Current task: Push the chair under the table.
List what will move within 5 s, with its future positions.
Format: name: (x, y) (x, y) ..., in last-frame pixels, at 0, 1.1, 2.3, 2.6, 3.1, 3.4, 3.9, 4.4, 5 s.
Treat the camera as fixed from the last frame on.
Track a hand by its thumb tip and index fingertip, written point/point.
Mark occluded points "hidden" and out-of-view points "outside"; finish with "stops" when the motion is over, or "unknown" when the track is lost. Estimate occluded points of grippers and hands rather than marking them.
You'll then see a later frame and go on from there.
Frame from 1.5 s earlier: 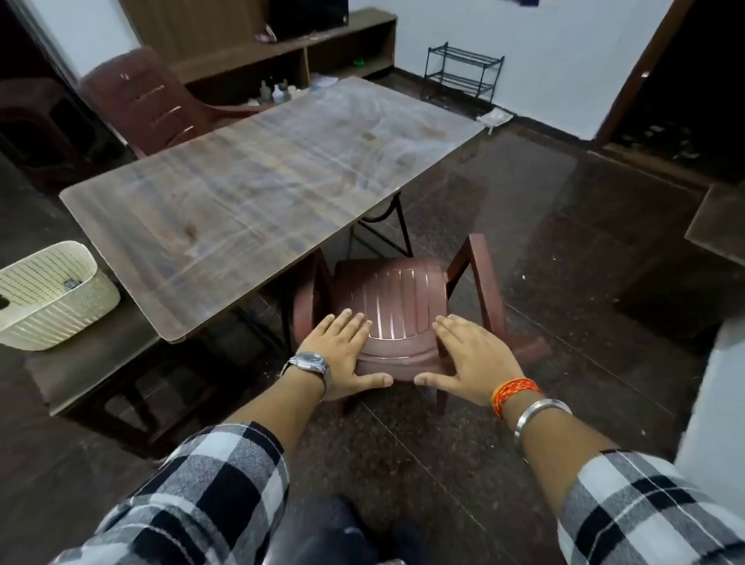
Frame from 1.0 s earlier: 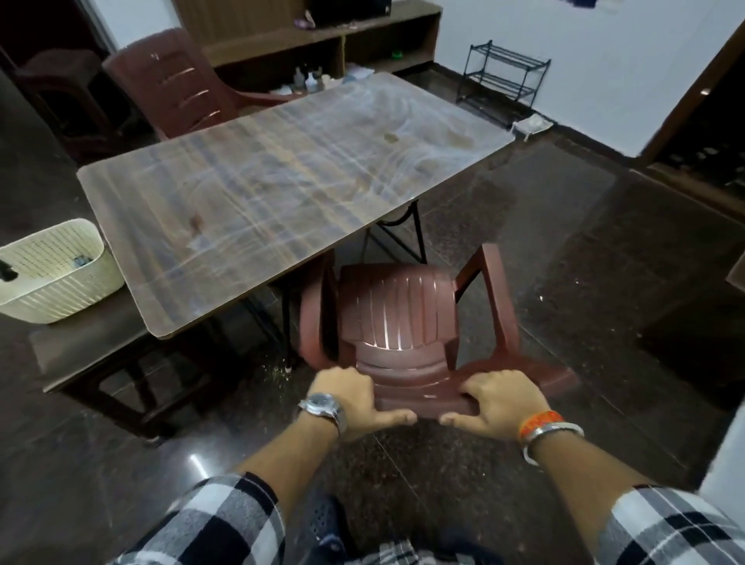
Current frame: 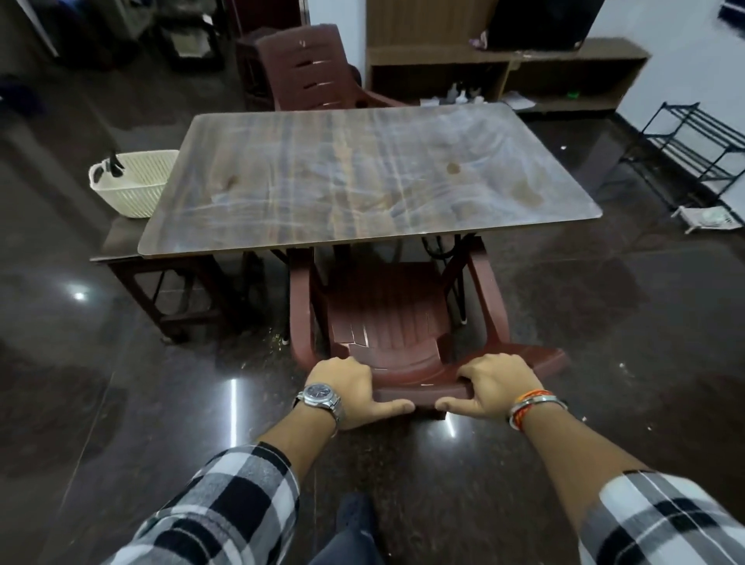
maroon plastic armchair: (391, 332) (405, 304) (393, 247) stops
left hand: (417, 411)/(352, 398) (417, 349)/(362, 345) (624, 95)/(602, 63) (599, 70)/(580, 44) (554, 50)/(533, 36) (531, 25)/(511, 13) outside outside outside
right hand: (438, 405)/(474, 387) (435, 349)/(472, 339) (633, 94)/(641, 65) (608, 70)/(610, 47) (557, 51)/(552, 34) (537, 24)/(528, 8) outside outside outside

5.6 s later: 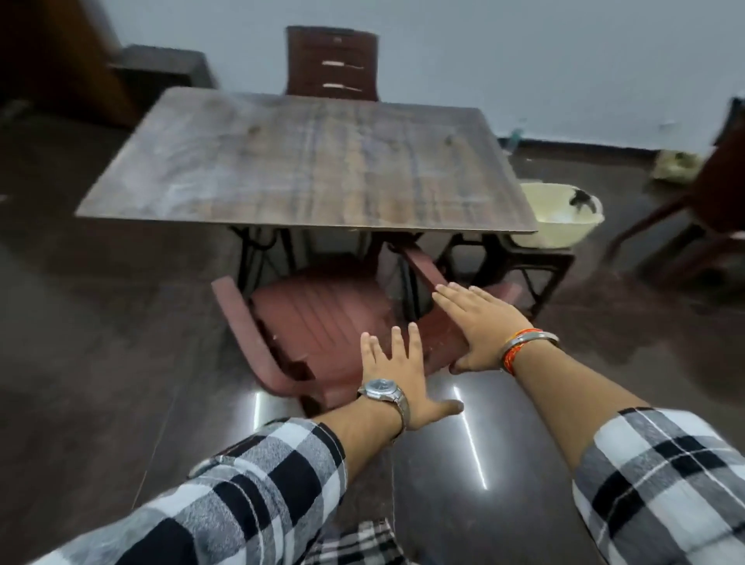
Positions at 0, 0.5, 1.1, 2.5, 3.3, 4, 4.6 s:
maroon plastic armchair: (343, 326) (361, 337) (369, 346) (312, 274) (303, 268) (346, 273) (346, 273)
left hand: (463, 403)/(410, 320) (405, 402)/(381, 381) (305, 411)/(311, 405) (238, 328)/(243, 320) (285, 333)/(276, 288) (358, 175)/(337, 121) (471, 169)/(456, 108)
right hand: (449, 367)/(435, 288) (424, 382)/(437, 367) (364, 428)/(378, 409) (290, 310)/(311, 301) (277, 315)/(291, 287) (387, 191)/(416, 153) (499, 172)/(542, 133)

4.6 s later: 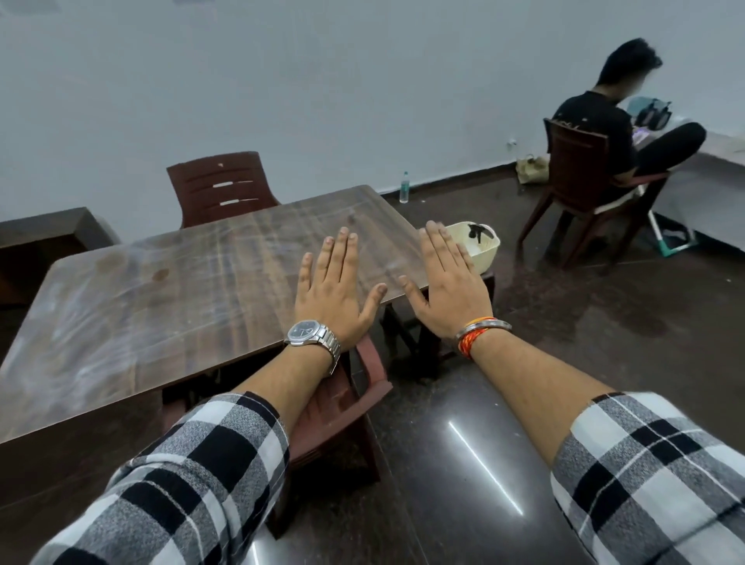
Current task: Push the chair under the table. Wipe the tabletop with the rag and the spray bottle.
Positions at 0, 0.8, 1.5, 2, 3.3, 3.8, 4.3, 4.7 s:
green checkered rag: hidden (445, 260) (445, 260) (451, 259) (414, 240) (366, 266) (340, 281) (342, 293)
white spray bottle with black trigger: (475, 241) (475, 241) (475, 241) (475, 241) (471, 216) (438, 226) (411, 235) (403, 230)
left hand: (381, 282)/(348, 235) (494, 236)/(465, 206) (476, 216)/(455, 201) (464, 239)/(440, 232) (420, 222)/(414, 223) (376, 244)/(366, 247) (342, 261)/(331, 261) (349, 273)/(334, 272)
right hand: (405, 275)/(425, 231) (509, 232)/(516, 205) (492, 219)/(496, 203) (491, 233)/(477, 226) (455, 195)/(455, 198) (411, 208)/(413, 213) (388, 216)/(387, 219) (384, 213)/(384, 218)

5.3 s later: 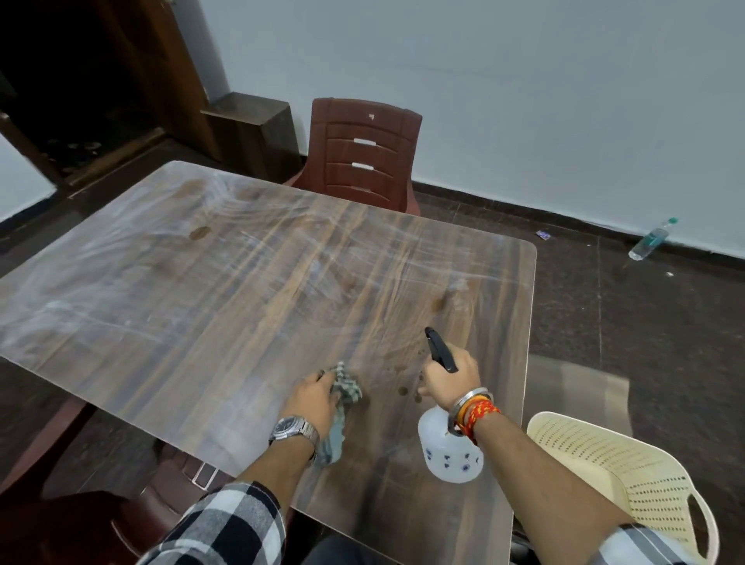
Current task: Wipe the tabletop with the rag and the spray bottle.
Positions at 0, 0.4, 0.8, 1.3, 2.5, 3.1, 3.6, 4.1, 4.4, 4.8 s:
green checkered rag: (338, 402) (329, 350) (329, 350) (327, 341) (335, 242) (429, 226) (493, 245) (501, 266) (507, 281) (377, 262)
white spray bottle with black trigger: (449, 422) (431, 415) (413, 390) (395, 354) (435, 303) (482, 299) (513, 317) (482, 323) (498, 336) (466, 350)
left hand: (336, 388)/(335, 372) (332, 348)/(321, 323) (347, 361)/(336, 329) (345, 345)/(330, 316) (347, 240)/(331, 228) (446, 231)/(436, 214) (499, 248)/(497, 230) unknown
right hand: (434, 368)/(432, 372) (410, 363)/(409, 368) (390, 341)/(393, 344) (373, 308)/(372, 306) (423, 259)/(422, 264) (476, 253)/(479, 255) (512, 269)/(513, 272) (484, 276)/(480, 277) (499, 287)/(498, 287) (463, 301)/(461, 298)

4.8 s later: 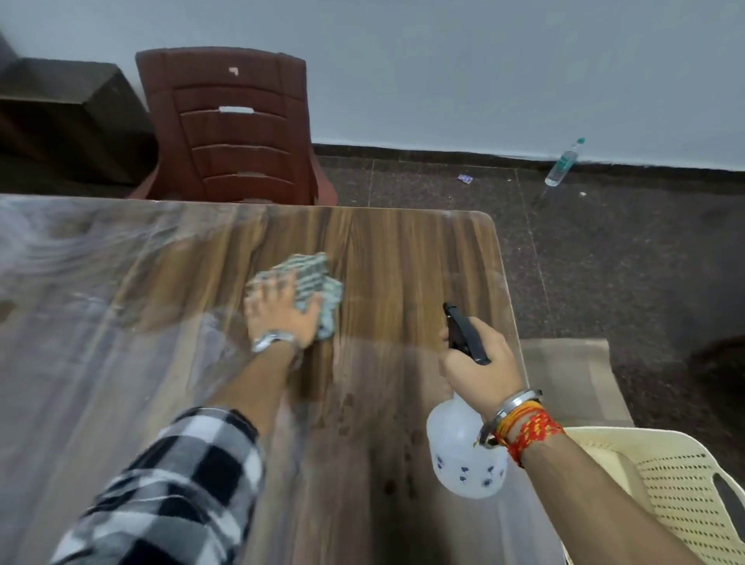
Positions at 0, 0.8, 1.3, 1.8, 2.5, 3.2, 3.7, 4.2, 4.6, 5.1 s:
green checkered rag: (300, 291) (265, 361) (237, 416) (363, 311) outside outside outside (469, 536) (508, 463) outside
white spray bottle with black trigger: (467, 422) (503, 466) (526, 495) (555, 438) outside outside outside outside outside outside

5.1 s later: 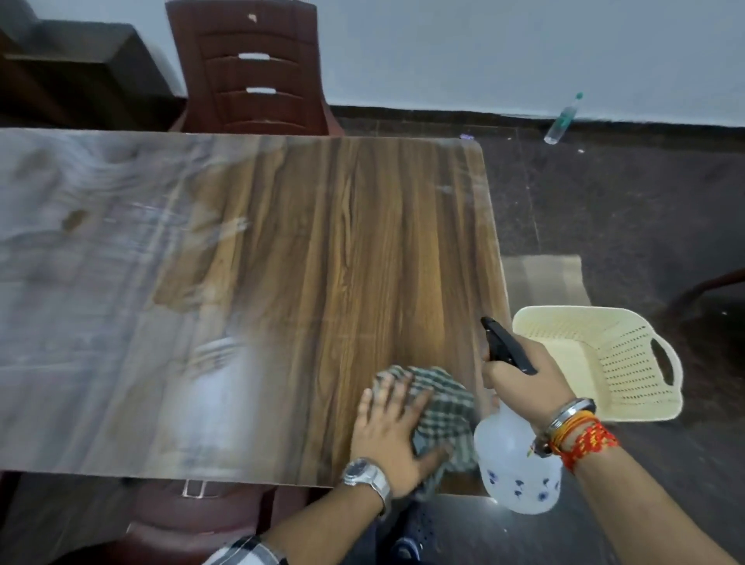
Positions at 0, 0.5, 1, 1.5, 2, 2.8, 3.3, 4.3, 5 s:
green checkered rag: (428, 419) (174, 406) (215, 422) (131, 458) (19, 478) outside outside outside (14, 143)
white spray bottle with black trigger: (516, 437) (371, 464) (295, 520) outside outside outside outside outside outside
left hand: (449, 444)/(429, 387) (203, 404)/(152, 385) (244, 440)/(212, 389) (138, 472)/(132, 422) (21, 489)/(21, 443) outside outside outside (14, 142)/(17, 125)
right hand: (487, 366)/(485, 366) (319, 403)/(324, 409) (265, 462)/(261, 456) outside outside outside outside outside outside

